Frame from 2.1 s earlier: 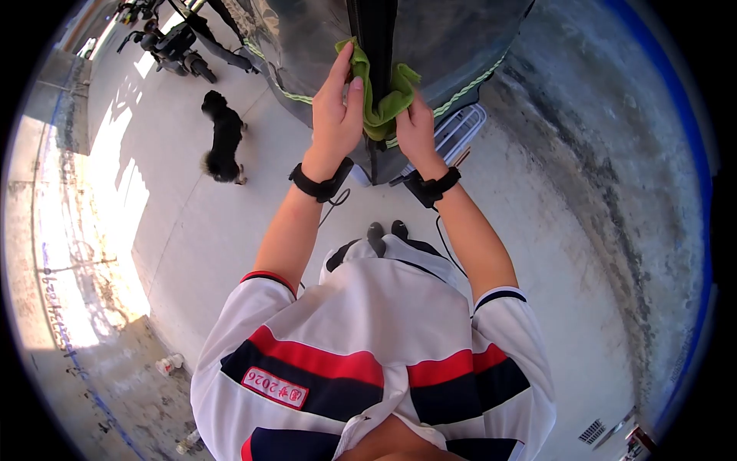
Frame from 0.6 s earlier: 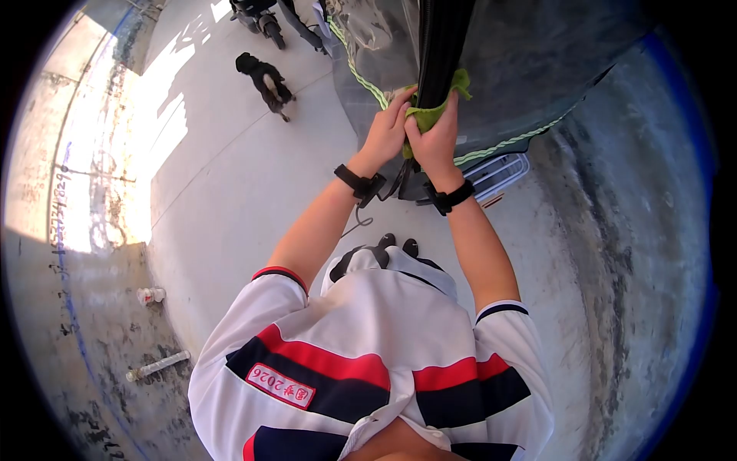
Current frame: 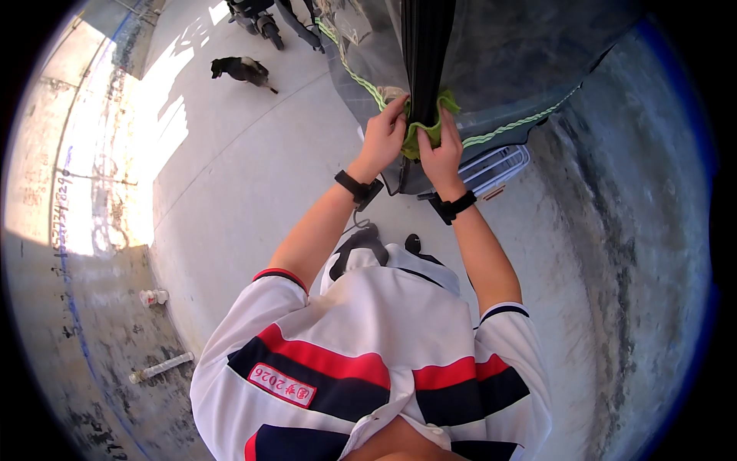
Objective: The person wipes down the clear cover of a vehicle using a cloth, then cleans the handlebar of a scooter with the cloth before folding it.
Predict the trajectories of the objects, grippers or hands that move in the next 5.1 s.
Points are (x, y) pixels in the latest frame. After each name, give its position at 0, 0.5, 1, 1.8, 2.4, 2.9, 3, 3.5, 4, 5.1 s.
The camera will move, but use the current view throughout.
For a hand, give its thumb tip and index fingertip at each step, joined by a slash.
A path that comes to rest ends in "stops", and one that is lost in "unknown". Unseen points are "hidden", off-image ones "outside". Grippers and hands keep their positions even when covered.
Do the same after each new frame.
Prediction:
green cloth: (424, 130) (423, 90) (415, 88) (417, 104) (421, 112) (405, 99) (378, 79) (339, 52) (342, 37) (361, 14)
left hand: (401, 114)/(405, 91) (394, 72)/(393, 38) (406, 54)/(395, 13) (404, 87)/(407, 58) (414, 84)/(427, 59) (389, 83)/(390, 75) (367, 67)/(366, 61) (317, 38)/(318, 39) (317, 24)/(319, 26) (358, 2)/outside
right hand: (422, 128)/(437, 103) (417, 86)/(455, 63) (438, 93)/(473, 81) (437, 104)/(470, 97) (429, 125)/(457, 115) (439, 98)/(447, 92) (407, 78)/(407, 68) (382, 51)/(393, 48) (377, 33)/(389, 22) (384, 25)/(398, 7)

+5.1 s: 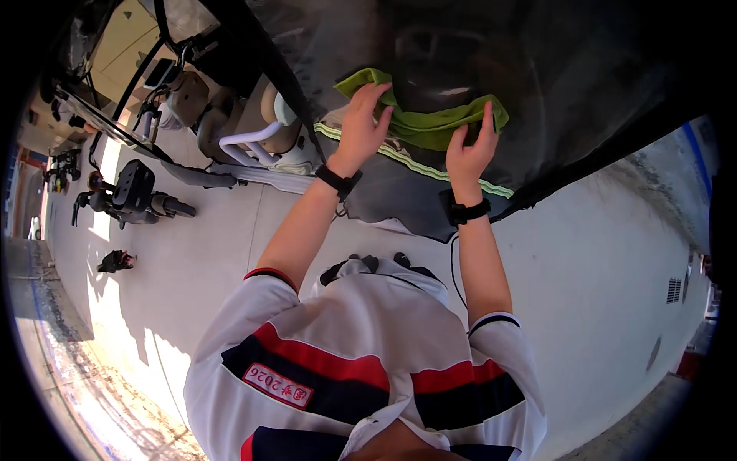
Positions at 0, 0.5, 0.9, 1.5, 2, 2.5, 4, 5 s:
green cloth: (424, 123) (382, 151) (409, 159) (504, 168) (497, 180) (469, 159) (335, 98) (446, 105)
left hand: (390, 107)/(387, 84) (365, 141)/(364, 122) (385, 152)/(386, 133) (470, 158)/(473, 135) (462, 177)/(464, 158) (431, 147)/(420, 117) (290, 105)/(249, 90) (374, 111)/(366, 75)
right hand: (464, 125)/(488, 103) (415, 152)/(417, 129) (441, 169)/(456, 146) (536, 176)/(579, 178) (528, 188)/(557, 180) (499, 176)/(523, 159) (389, 115)/(398, 78) (493, 112)/(540, 95)

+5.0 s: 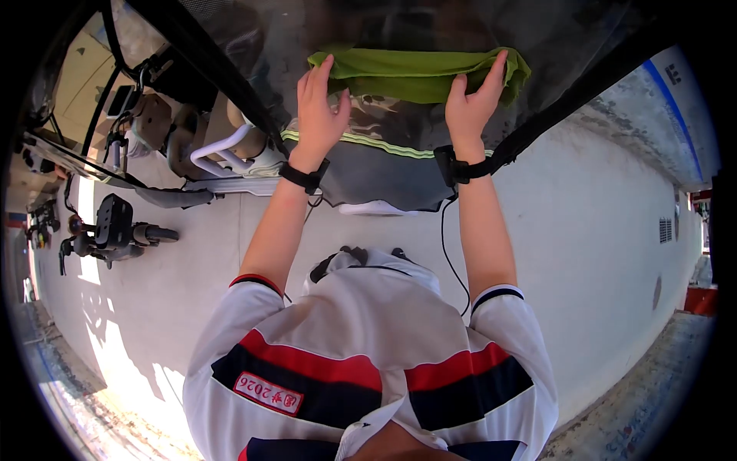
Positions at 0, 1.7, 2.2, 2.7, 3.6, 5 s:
green cloth: (415, 74) (395, 129) hidden hidden (313, 117) (262, 148)
left hand: (344, 92)/(331, 57) (361, 112)/(363, 105) unknown
right hand: (461, 75)/(504, 52) (504, 129)/(521, 103) unknown

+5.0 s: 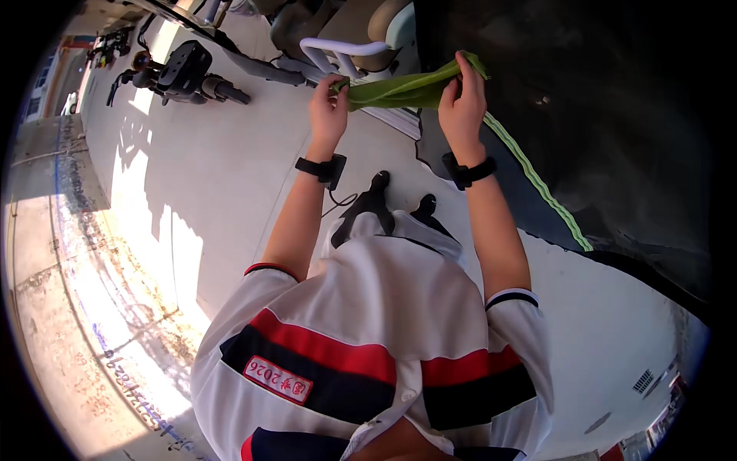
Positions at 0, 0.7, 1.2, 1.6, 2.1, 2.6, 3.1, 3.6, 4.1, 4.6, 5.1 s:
green cloth: (400, 90) (386, 62) (379, 59) (372, 54) (389, 48) (378, 38) (353, 39) (349, 40) (337, 40) (274, 45) (204, 57)
left hand: (346, 88)/(343, 77) (334, 58)/(329, 40) (344, 64)/(338, 44) (345, 64)/(337, 42) (364, 62)/(365, 38) (340, 54)/(336, 36) (327, 56)/(322, 36) (337, 50)/(337, 32) (315, 47)/(318, 37) (237, 52)/(238, 49) (171, 86)/(173, 85)
right hand: (455, 81)/(458, 55) (429, 58)/(429, 36) (409, 59)/(410, 43) (400, 52)/(398, 33) (409, 43)/(409, 19) (413, 41)/(418, 14) (383, 30)/(379, 5) (368, 48)/(361, 24) (359, 47)/(356, 27) (313, 41)/(310, 26) (232, 27)/(230, 22)

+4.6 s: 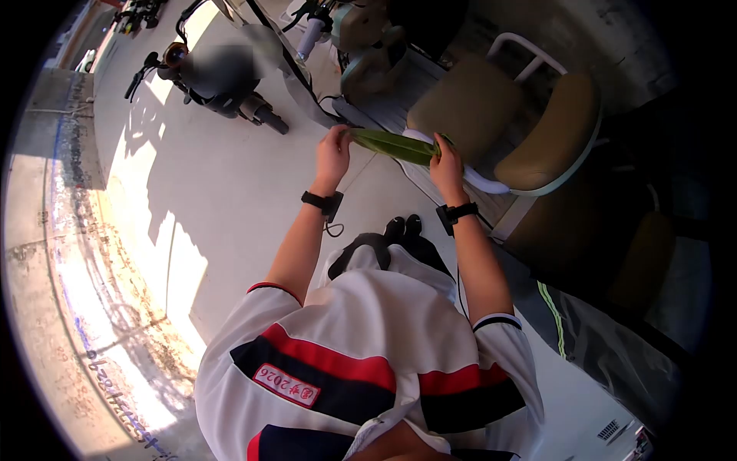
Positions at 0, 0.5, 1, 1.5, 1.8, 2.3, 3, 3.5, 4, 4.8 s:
green cloth: (394, 144) (304, 129) (192, 135) (165, 153) (154, 130) (144, 104) (125, 106) (129, 89) (139, 80) (129, 92)
left hand: (345, 134)/(346, 129) (242, 147)/(243, 144) (169, 171)/(169, 167) (150, 187)/(149, 184) (138, 164)/(138, 161) (127, 134)/(126, 132) (115, 128)/(114, 126) (117, 101)/(116, 98) (133, 87)/(135, 81) (127, 94)/(127, 89)
right hand: (436, 155)/(437, 133) (356, 105)/(355, 97) (218, 101)/(215, 95) (180, 104)/(179, 102) (169, 89)/(167, 88) (159, 72)/(159, 72) (137, 82)/(137, 78) (140, 70)/(143, 62) (142, 67)/(145, 62) (132, 91)/(132, 85)

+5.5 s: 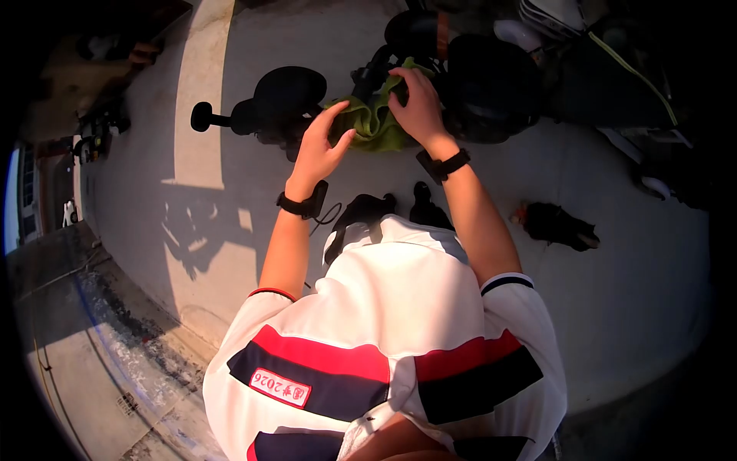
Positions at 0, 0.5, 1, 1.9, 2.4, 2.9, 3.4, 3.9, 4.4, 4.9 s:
green cloth: (374, 120) (368, 124) (362, 133) (278, 92) (205, 139) (168, 176) (160, 150) (166, 121) (168, 103) (186, 95)
left hand: (352, 133)/(347, 104) (350, 126)/(353, 102) (334, 141)/(343, 129) (249, 94)/(246, 86) (183, 167)/(182, 162) (162, 211)/(161, 207) (153, 187)/(152, 184) (151, 149)/(152, 147) (156, 125)/(158, 122) (169, 105)/(172, 102)
right hand: (394, 93)/(393, 73) (389, 100)/(390, 82) (393, 123)/(398, 110) (291, 100)/(284, 90) (228, 108)/(226, 104) (176, 138)/(175, 135) (166, 112)/(166, 109) (176, 85)/(178, 82) (180, 81)/(183, 77) (204, 81)/(208, 78)

